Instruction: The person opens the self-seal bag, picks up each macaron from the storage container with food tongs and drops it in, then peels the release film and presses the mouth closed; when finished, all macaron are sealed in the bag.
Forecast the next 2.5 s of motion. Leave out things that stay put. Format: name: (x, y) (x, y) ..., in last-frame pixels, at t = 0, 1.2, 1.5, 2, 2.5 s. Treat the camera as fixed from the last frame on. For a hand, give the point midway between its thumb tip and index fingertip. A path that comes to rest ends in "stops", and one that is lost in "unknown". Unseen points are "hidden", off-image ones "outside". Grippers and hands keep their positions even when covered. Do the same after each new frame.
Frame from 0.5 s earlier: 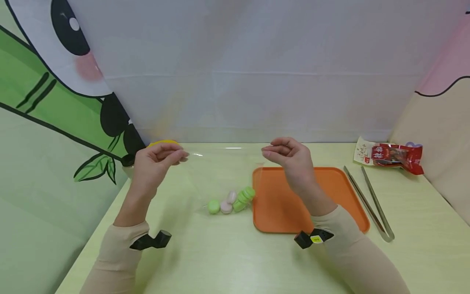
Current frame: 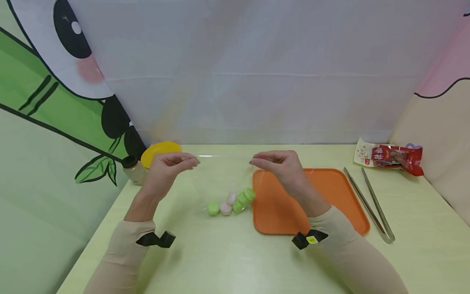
clear plastic bag of macarons: (225, 188) (214, 211) (216, 208) (217, 207) (218, 204)
left hand: (189, 159) (177, 168) (186, 185) (189, 204) (187, 207)
right hand: (247, 160) (238, 168) (243, 161) (240, 184) (242, 187)

